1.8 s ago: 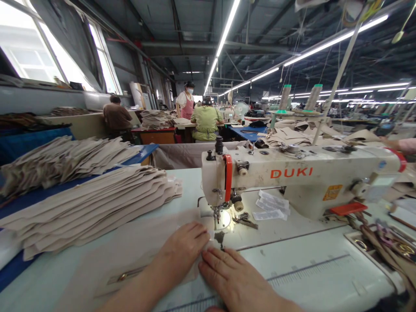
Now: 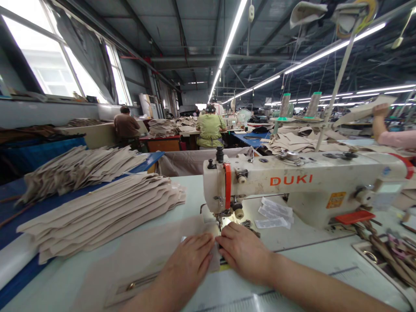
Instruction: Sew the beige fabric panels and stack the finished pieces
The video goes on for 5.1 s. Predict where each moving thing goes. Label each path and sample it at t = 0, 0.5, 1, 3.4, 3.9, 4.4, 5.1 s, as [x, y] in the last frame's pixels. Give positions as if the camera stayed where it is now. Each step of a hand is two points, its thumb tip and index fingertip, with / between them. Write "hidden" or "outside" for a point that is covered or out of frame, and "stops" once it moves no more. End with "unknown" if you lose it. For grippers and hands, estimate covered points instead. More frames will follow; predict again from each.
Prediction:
beige fabric panel with zipper: [140, 273] [149, 265] [153, 261] hidden [98, 195] stops
small white label: [183, 238] [191, 232] [193, 228] hidden hidden hidden hidden
left hand: [206, 253]/[216, 242] [213, 244]/[220, 235] [216, 242]/[222, 234] unknown
right hand: [219, 251]/[219, 249] [224, 240]/[225, 244] [225, 239]/[225, 242] [224, 251]/[222, 260] [226, 259]/[223, 263] [224, 257]/[223, 260] [206, 286]/[186, 259]

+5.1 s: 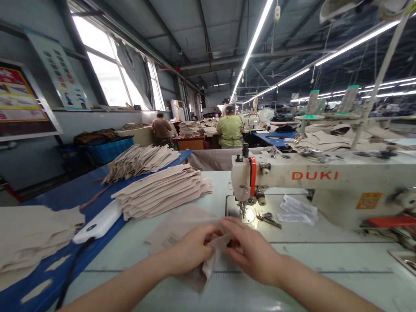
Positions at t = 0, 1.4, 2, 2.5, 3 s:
beige fabric panel with zipper: [185, 238] [181, 238] [184, 235] [185, 230] [185, 228]
left hand: [211, 253]/[228, 241] [215, 243]/[220, 226] [227, 233]/[236, 220] [228, 230]/[230, 215] [228, 229]/[232, 217]
right hand: [233, 252]/[218, 230] [223, 247]/[231, 239] [231, 247]/[233, 231] [289, 222]/[282, 221] [294, 216]/[291, 220]

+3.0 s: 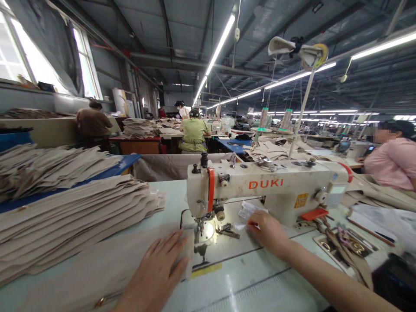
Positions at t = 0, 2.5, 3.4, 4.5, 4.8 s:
beige fabric panel with zipper: [107, 282] [101, 295] [97, 290] [103, 291] [104, 289]
small white label: [242, 227] [182, 253] [189, 255] hidden hidden
left hand: [182, 258]/[188, 240] [184, 247]/[181, 254] [183, 258]/[185, 265] [180, 253]/[188, 258] [180, 253]/[189, 258]
right hand: [251, 225]/[249, 230] [260, 216]/[255, 212] [183, 279]/[187, 279] [185, 281]/[187, 284] [187, 282]/[187, 286]

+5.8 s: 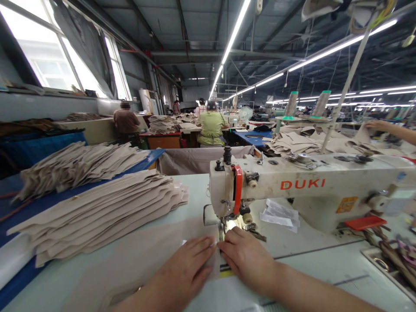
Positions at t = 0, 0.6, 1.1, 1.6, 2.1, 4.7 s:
beige fabric panel with zipper: [138, 277] [154, 267] [160, 260] [161, 257] [146, 265] [105, 188]
small white label: [185, 242] [195, 236] [197, 232] [198, 228] [216, 229] hidden
left hand: [206, 268]/[217, 250] [219, 258]/[226, 239] [219, 252]/[226, 236] [221, 249]/[227, 234] [212, 257]/[220, 240] outside
right hand: [223, 254]/[221, 255] [229, 244]/[229, 247] [230, 242]/[229, 244] [230, 241]/[230, 244] [231, 244]/[232, 251] [234, 262]/[229, 263]

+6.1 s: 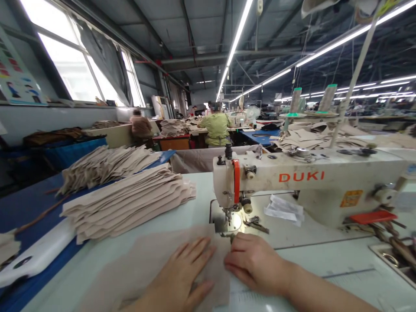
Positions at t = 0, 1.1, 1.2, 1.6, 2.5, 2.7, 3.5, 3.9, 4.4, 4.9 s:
beige fabric panel with zipper: [153, 269] [169, 238] [171, 236] [169, 240] [145, 263] [147, 265] [157, 255] stops
small white label: hidden [282, 206] [282, 206] [274, 208] [209, 224] [213, 227] [219, 239] [216, 236] [221, 238] [222, 239]
left hand: [207, 275]/[213, 246] [220, 255]/[222, 227] [219, 254]/[222, 227] [217, 249]/[221, 220] [200, 227]/[208, 227] [204, 229]/[209, 232] [215, 242]/[217, 248] [213, 233]/[217, 239] [218, 236]/[222, 241] [217, 236]/[222, 242]
right hand: [229, 266]/[230, 270] [292, 214]/[291, 217] [292, 214]/[290, 218] [282, 221]/[283, 226] [228, 233]/[226, 236] [226, 252]/[221, 255] [228, 265]/[226, 272] [221, 278]/[219, 275] [223, 272]/[221, 274] [223, 272]/[217, 271]

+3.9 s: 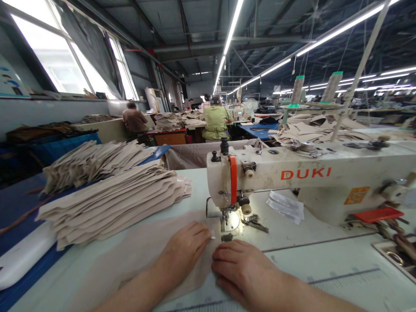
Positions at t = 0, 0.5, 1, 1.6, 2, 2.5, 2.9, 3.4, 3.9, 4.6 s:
beige fabric panel with zipper: [143, 263] [144, 259] [146, 259] [146, 263] [145, 265] [142, 267] [146, 271] [143, 279] [141, 279] [134, 275]
small white label: [212, 237] [217, 239] [218, 240] [219, 240] [218, 240] [185, 235] [190, 236] [185, 245] [188, 248] [211, 236]
left hand: [208, 235]/[212, 241] [214, 237]/[218, 242] [213, 237]/[218, 243] [212, 238]/[218, 244] [212, 240]/[218, 245] [207, 252]/[219, 241] [213, 254]/[222, 241] [210, 275]/[219, 250] [204, 278]/[220, 253] [216, 239]/[213, 254]
right hand: [217, 284]/[215, 281] [219, 278]/[217, 279] [219, 277]/[213, 276] [219, 275]/[212, 276] [219, 275]/[211, 277] [224, 246]/[220, 245] [227, 243]/[224, 244] [224, 248]/[222, 252] [229, 243]/[226, 249] [219, 240]/[218, 240]

